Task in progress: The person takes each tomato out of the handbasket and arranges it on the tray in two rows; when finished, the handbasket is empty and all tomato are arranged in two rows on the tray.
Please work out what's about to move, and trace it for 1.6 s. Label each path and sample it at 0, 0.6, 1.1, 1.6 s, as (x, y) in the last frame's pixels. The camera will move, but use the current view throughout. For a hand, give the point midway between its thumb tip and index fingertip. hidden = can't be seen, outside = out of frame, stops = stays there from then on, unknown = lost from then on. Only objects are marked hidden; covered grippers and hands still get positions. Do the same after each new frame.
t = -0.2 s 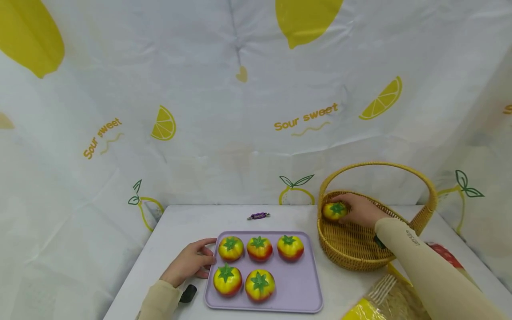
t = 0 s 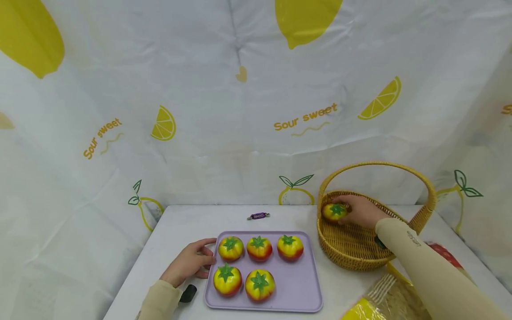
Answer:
yellow and red tomato: (334, 212) (342, 219) (333, 235) (305, 262)
right hand: (341, 212) (348, 220) (339, 238) (311, 266)

